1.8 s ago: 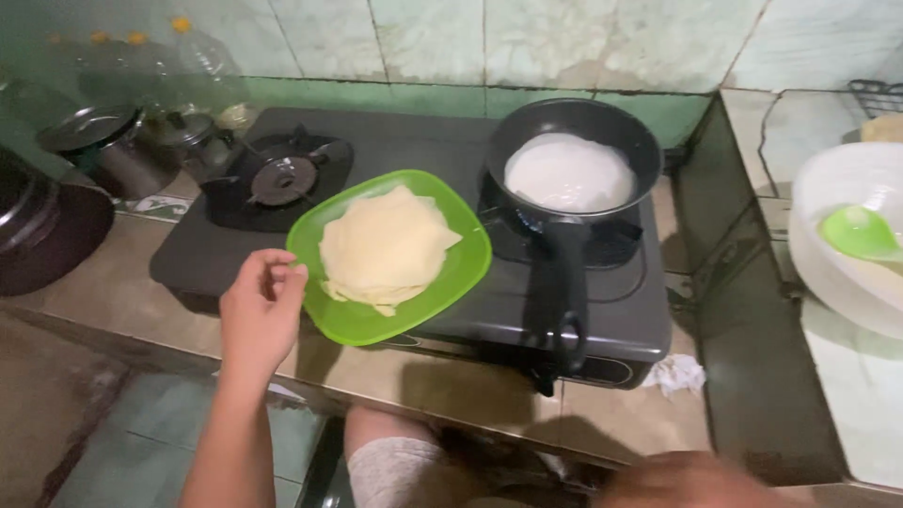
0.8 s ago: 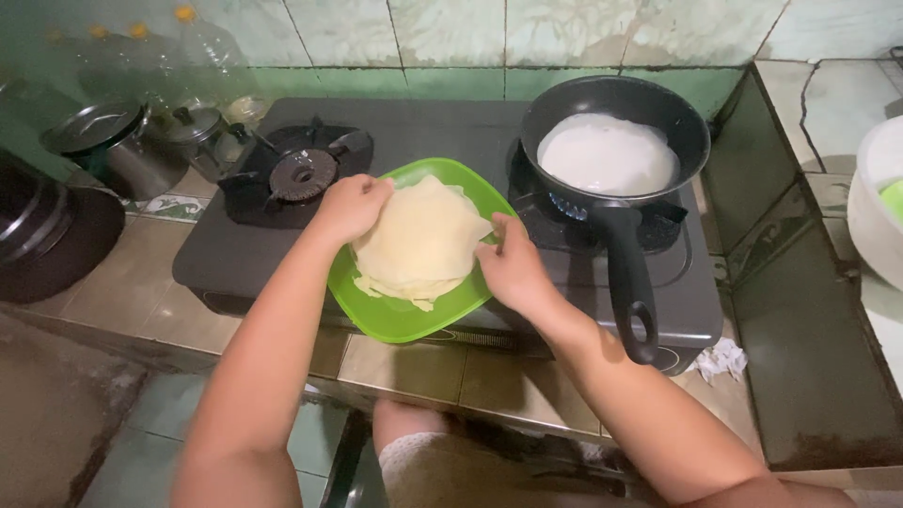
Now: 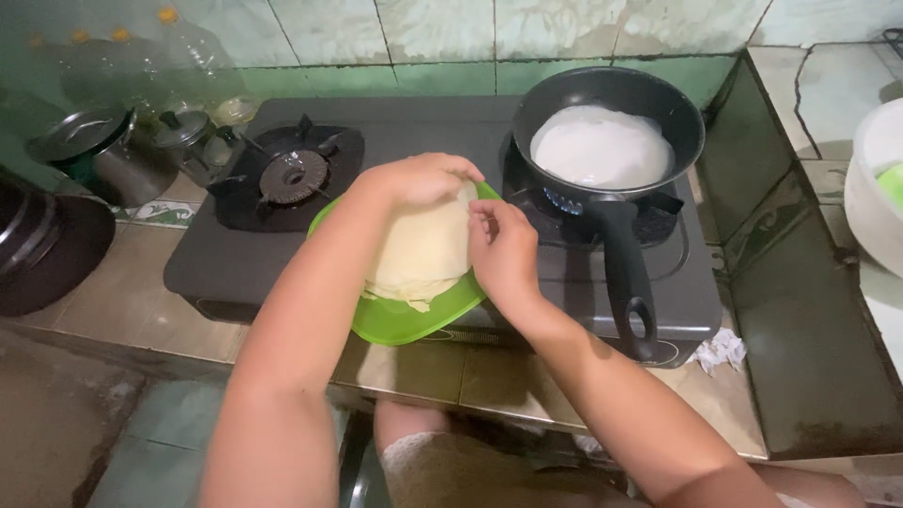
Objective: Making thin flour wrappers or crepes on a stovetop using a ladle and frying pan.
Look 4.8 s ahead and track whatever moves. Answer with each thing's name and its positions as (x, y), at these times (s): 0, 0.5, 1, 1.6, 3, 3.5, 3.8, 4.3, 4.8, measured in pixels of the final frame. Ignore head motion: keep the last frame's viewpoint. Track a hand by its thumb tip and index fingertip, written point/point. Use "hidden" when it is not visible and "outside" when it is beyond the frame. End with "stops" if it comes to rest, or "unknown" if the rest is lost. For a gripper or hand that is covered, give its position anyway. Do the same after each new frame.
thin cooked crepe: (422, 237) (419, 236) (413, 229) (342, 210) (372, 217) (388, 227) (386, 234) (370, 229) (370, 229)
left hand: (453, 190)/(478, 181) (447, 189)/(446, 185) (435, 169)/(441, 167) (294, 145)/(305, 143) (372, 148)/(377, 150) (414, 168)/(415, 168) (404, 152)/(401, 148) (406, 356)/(403, 357) (758, 446)/(757, 433)
right hand: (474, 221)/(475, 207) (477, 223)/(495, 199) (471, 216)/(473, 217) (346, 194)/(344, 193) (412, 191)/(415, 192) (437, 209)/(440, 200) (447, 229)/(436, 212) (480, 415)/(470, 400) outside

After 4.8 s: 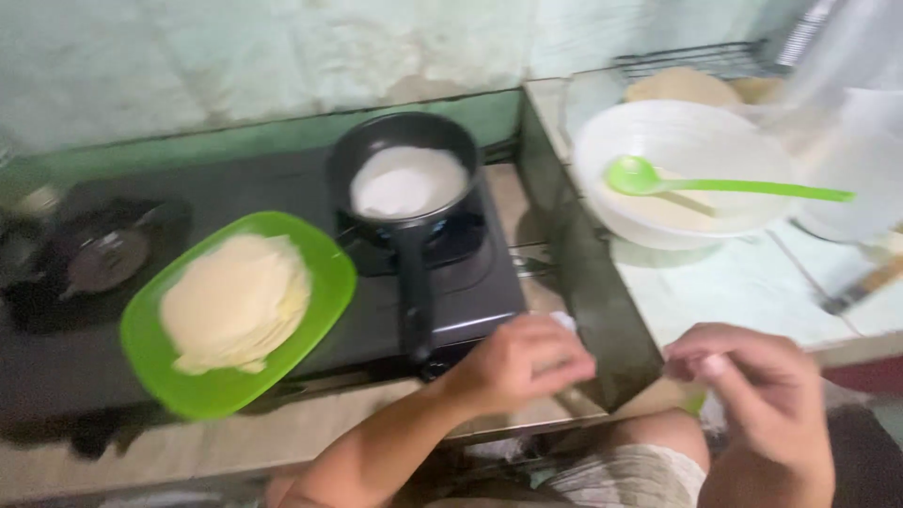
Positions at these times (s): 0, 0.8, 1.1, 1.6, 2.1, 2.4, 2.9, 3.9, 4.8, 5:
white plastic mixing bowl: (684, 172) (689, 168) (684, 166) (681, 170) (674, 154) (675, 153) (677, 150) (676, 156) (687, 163) (686, 163)
green plastic ladle: (713, 185) (719, 181) (717, 131) (714, 103) (744, 121) (718, 146) (746, 92) (688, 119) (685, 124) (707, 132)
left hand: (585, 387)/(583, 376) (620, 193)/(585, 136) (651, 219)/(608, 151) (642, 234)/(586, 160) (658, 232)/(590, 167) (664, 231)/(594, 165) (660, 226)/(592, 165) (655, 227)/(589, 171) stops
right hand: (701, 357)/(678, 349) (804, 179)/(810, 178) (771, 92)/(767, 88) (808, 43)/(796, 52) (814, 42)/(810, 61) (790, 76)/(789, 86) (872, 29)/(855, 39) (729, 68)/(746, 70) (716, 83)/(735, 73) (764, 68)/(769, 73)

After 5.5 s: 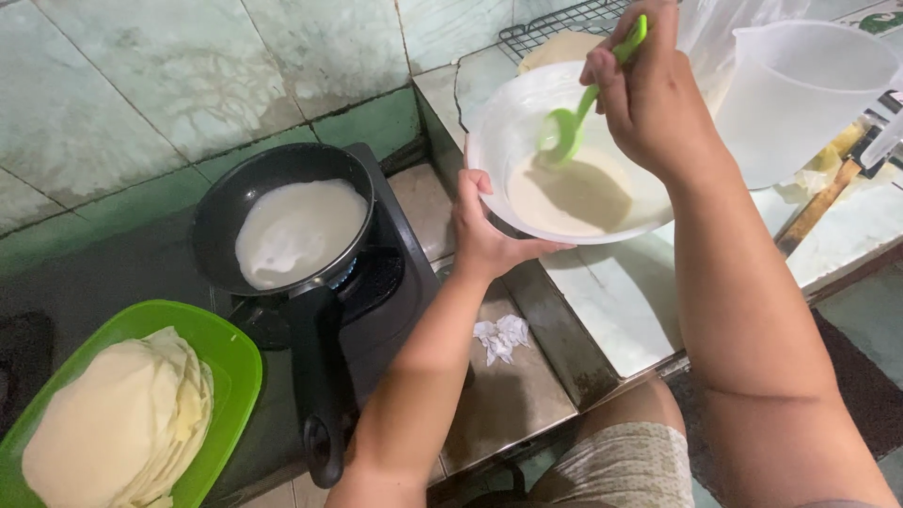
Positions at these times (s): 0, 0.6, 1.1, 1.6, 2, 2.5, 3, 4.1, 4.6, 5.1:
white plastic mixing bowl: (578, 154) (575, 148) (548, 138) (523, 130) (528, 129) (573, 151) stops
green plastic ladle: (591, 93) (607, 87) (605, 92) (598, 117) (607, 100) (632, 88) (633, 96) (636, 96) (615, 119) (607, 120)
left hand: (565, 238)/(486, 186) (561, 236)/(483, 184) (563, 226)/(475, 184) (554, 211)/(470, 185) (545, 209)/(453, 178) (552, 229)/(481, 181) (556, 226)/(483, 178) stops
right hand: (601, 52)/(629, 35) (682, 14)/(671, 18) (639, 33)/(649, 39) (650, 49)/(648, 61) (698, 17)/(689, 29) outside outside (758, 1)/outside (681, 45)/(665, 56) (648, 67)/(692, 48)

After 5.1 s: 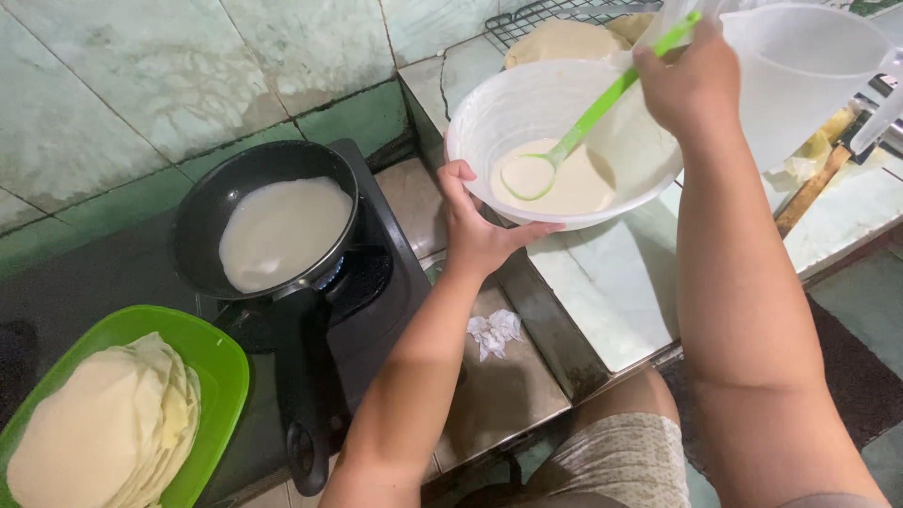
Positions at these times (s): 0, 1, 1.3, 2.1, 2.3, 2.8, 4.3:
white plastic mixing bowl: (566, 144) (557, 126) (557, 126) (557, 123) (558, 123) (558, 128) (523, 122)
green plastic ladle: (600, 109) (588, 93) (590, 91) (582, 90) (586, 87) (578, 94) (572, 61)
left hand: (553, 220)/(472, 172) (468, 167)/(452, 172) (478, 167)/(464, 176) (543, 209)/(479, 166) (548, 220)/(473, 171) (550, 219)/(475, 163) (537, 204)/(456, 166)
right hand: (640, 53)/(685, 31) (641, 48)/(631, 46) (642, 34)/(648, 32) (610, 66)/(631, 25) (622, 55)/(634, 18) (596, 72)/(610, 13) (614, 33)/(651, 0)

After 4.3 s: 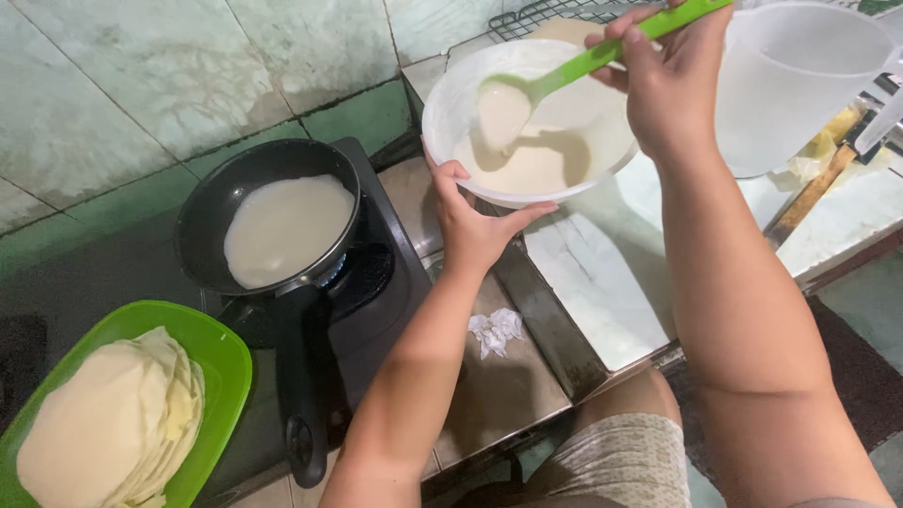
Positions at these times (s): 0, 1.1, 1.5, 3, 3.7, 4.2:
white plastic mixing bowl: (535, 123) (549, 127) stops
green plastic ladle: (586, 62) (543, 101) (589, 114) (616, 66) (588, 87) (582, 100)
right hand: (630, 34)/(668, 1) (555, 90)/(569, 67) (600, 76)/(620, 42) (671, 20)/(700, 5) (596, 62)/(613, 35) (600, 67)/(616, 41)

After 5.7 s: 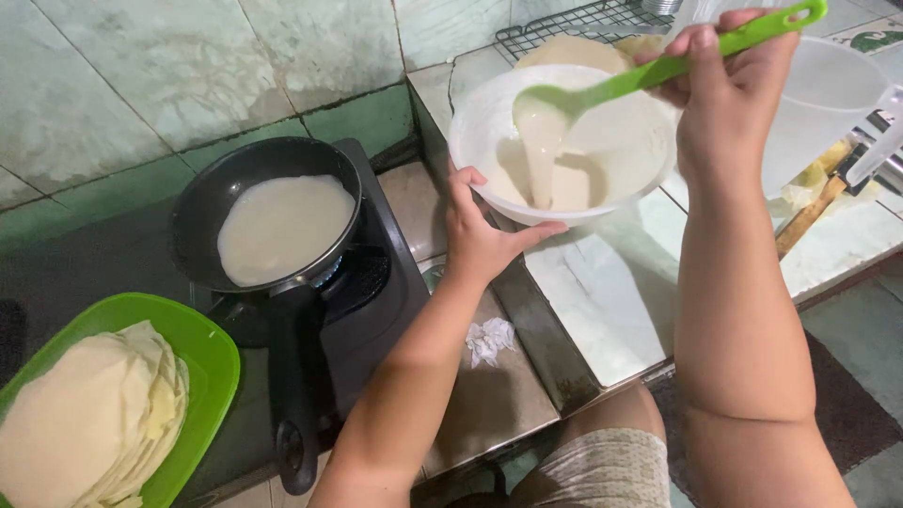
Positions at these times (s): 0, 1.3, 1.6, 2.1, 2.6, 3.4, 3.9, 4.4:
white plastic mixing bowl: (562, 144) (585, 153) stops
green plastic ladle: (642, 78) (605, 138) (624, 122) stops
left hand: (557, 225)/(478, 177) (523, 194)/(517, 171) (513, 203)/(534, 175) (517, 194)/(525, 202) (513, 198)/(511, 205) (502, 200)/(468, 191) (497, 203)/(469, 187) (504, 211)/(474, 183)
right hand: (699, 40)/(727, 25) (672, 76)/(686, 50) (638, 100)/(629, 99) (594, 116)/(582, 123) (521, 171)/(523, 173) (534, 217)/(492, 204) (524, 219)/(489, 222) (512, 235)/(492, 235)

